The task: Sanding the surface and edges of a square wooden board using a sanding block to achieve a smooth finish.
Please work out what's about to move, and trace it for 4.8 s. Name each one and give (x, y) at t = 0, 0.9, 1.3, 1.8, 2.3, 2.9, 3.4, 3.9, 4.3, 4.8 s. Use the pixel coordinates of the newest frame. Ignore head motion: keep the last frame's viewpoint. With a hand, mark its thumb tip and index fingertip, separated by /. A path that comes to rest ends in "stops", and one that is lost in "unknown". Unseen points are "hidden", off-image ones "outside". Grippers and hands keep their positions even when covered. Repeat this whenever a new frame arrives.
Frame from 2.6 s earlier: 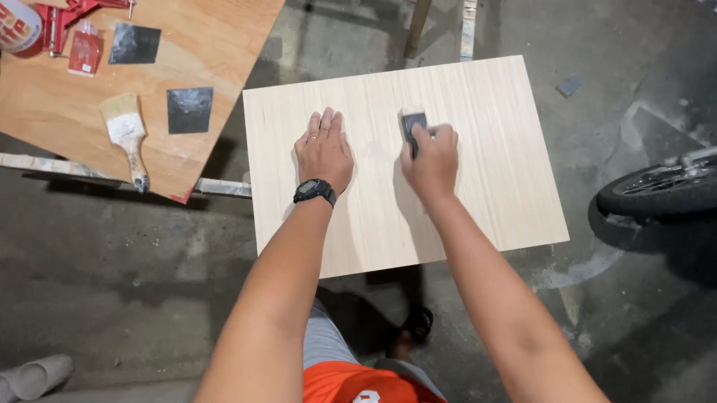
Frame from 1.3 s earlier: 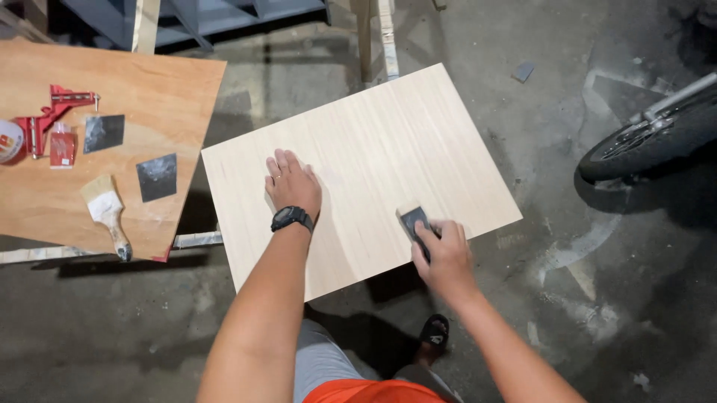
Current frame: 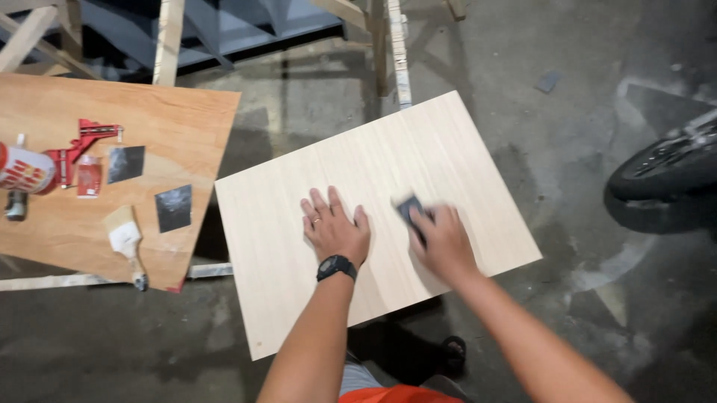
wooden sanding block wrapped in dark sandpaper: (416, 218) (384, 112) (434, 234) (505, 310) (518, 323) (451, 253) (391, 104) (452, 272) (407, 162) (428, 207)
left hand: (360, 212)/(329, 189) (361, 211)/(330, 190) (361, 208)/(331, 187) (358, 207)/(329, 188) (358, 201)/(327, 187) (364, 202)/(350, 180) stops
right hand: (415, 231)/(411, 217) (386, 126)/(383, 96) (435, 247)/(429, 227) (515, 295)/(505, 276) (529, 307)/(520, 289) (448, 265)/(448, 247) (391, 119)/(388, 103) (450, 285)/(446, 271) (405, 168)/(401, 158) (426, 219)/(423, 208)

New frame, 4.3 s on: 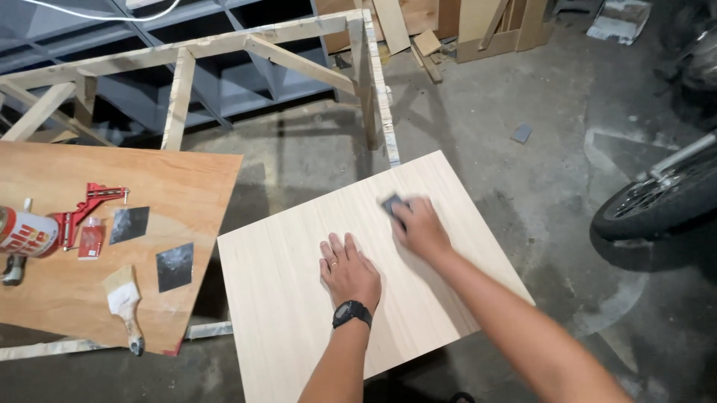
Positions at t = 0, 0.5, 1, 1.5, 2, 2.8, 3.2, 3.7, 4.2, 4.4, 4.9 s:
wooden sanding block wrapped in dark sandpaper: (399, 214) (422, 257) (413, 238) (417, 238) (462, 325) (431, 256) (469, 337) (392, 226) (401, 257) (434, 329) (386, 229)
right hand: (397, 220)/(393, 210) (421, 268)/(417, 258) (414, 247)/(410, 239) (416, 248)/(413, 238) (458, 339)/(456, 320) (431, 270)/(428, 256) (465, 353)/(463, 333) (391, 236)/(389, 226) (398, 269)/(396, 257) (430, 345)/(429, 329) (386, 241)/(383, 229)

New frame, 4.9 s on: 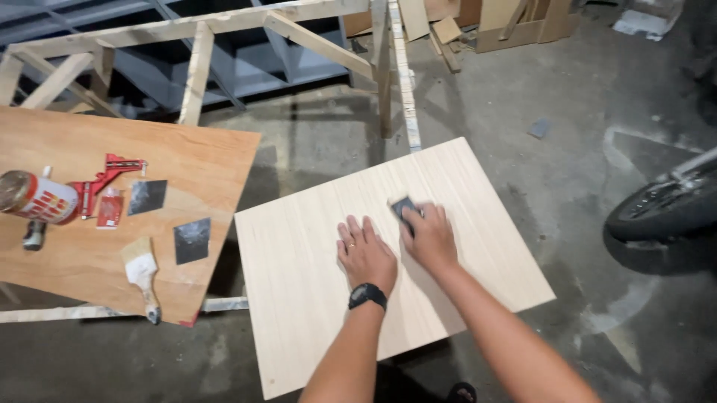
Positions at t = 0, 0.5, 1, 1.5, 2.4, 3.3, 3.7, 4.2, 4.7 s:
wooden sanding block wrapped in dark sandpaper: (407, 215) (400, 198) (400, 224) (454, 299) (446, 236) (467, 299) (433, 219) (428, 190) (511, 321)
left hand: (377, 240)/(365, 219) (380, 240)/(367, 218) (361, 238)/(363, 222) (381, 232)/(364, 218) (395, 239)/(369, 218) (393, 234)/(368, 216) (392, 237)/(368, 218) (394, 235)/(368, 217) (395, 229)/(369, 211)
right hand: (405, 226)/(403, 214) (399, 209)/(396, 197) (397, 233)/(394, 223) (448, 313)/(450, 297) (442, 246)/(442, 233) (464, 316)/(465, 297) (431, 230)/(430, 219) (425, 201)/(423, 189) (507, 331)/(506, 314)

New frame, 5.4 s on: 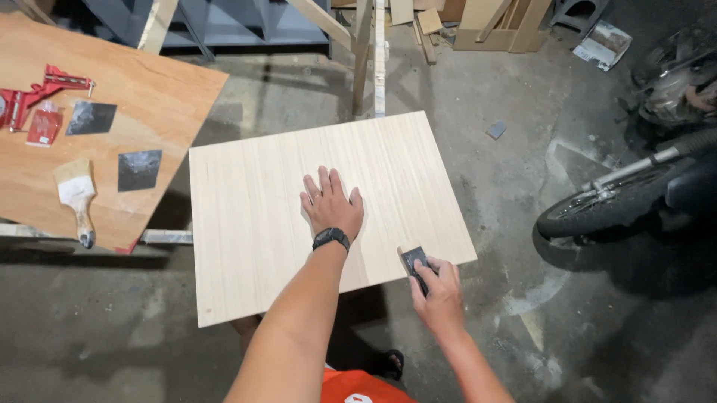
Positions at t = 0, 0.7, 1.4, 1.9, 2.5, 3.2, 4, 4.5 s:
wooden sanding block wrapped in dark sandpaper: (418, 269) (384, 117) (412, 233) (383, 117) (444, 291) (394, 148) (413, 227) (383, 125)
right hand: (413, 278)/(415, 264) (381, 127)/(382, 116) (409, 243)/(410, 230) (380, 131)/(381, 120) (437, 301)/(440, 285) (391, 158)/(392, 149) (408, 237)/(409, 227) (380, 136)/(383, 127)

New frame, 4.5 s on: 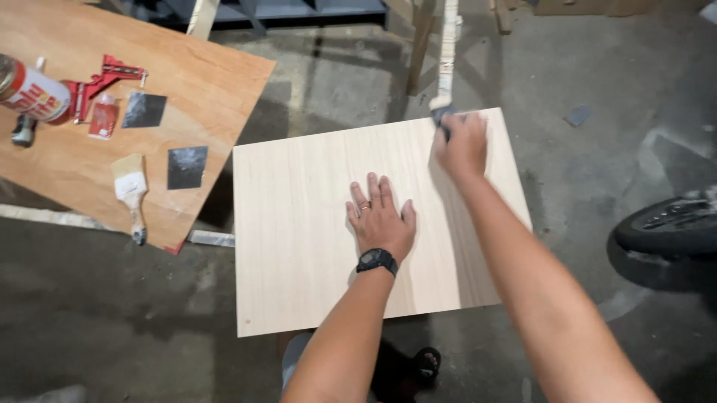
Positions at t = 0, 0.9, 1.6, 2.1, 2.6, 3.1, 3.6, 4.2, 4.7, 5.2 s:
wooden sanding block wrapped in dark sandpaper: (444, 120) (428, 106) (473, 330) (501, 366) (502, 336) (473, 337) (431, 288) (421, 104) (450, 292) (426, 114)
left hand: (409, 205)/(383, 180) (399, 203)/(384, 180) (388, 202)/(384, 180) (384, 209)/(380, 191) (410, 304)/(414, 285) (343, 237)/(339, 226) (354, 195)/(341, 184) (364, 195)/(348, 184) stops
right hand: (439, 132)/(444, 122) (426, 122)/(427, 110) (465, 343)/(470, 327) (492, 378)/(501, 362) (494, 350)/(501, 334) (466, 350)/(472, 333) (428, 299)/(428, 285) (419, 117)/(422, 106) (447, 307)/(447, 291) (424, 128)/(428, 119)

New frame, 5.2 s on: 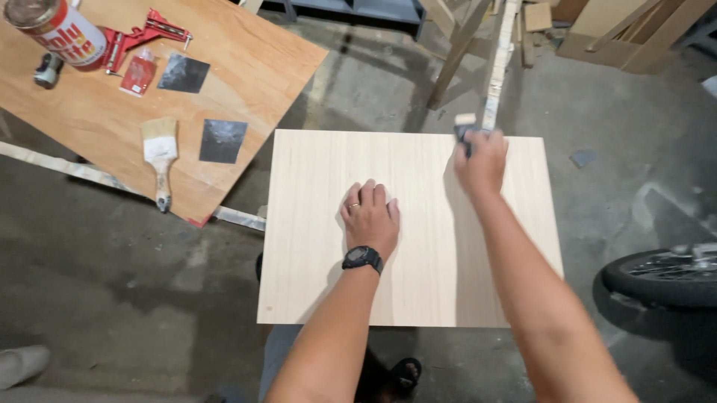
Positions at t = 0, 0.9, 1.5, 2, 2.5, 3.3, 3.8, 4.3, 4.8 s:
wooden sanding block wrapped in dark sandpaper: (467, 134) (456, 210) (458, 217) (458, 267) (455, 132) (446, 199) (456, 178) (454, 173) (432, 189)
right hand: (462, 147)/(467, 139) (451, 219)/(454, 208) (452, 229)/(456, 218) (451, 278)/(455, 267) (448, 143)/(451, 139) (444, 210)/(444, 198) (452, 191)/(456, 176) (449, 183)/(454, 172) (430, 197)/(432, 187)

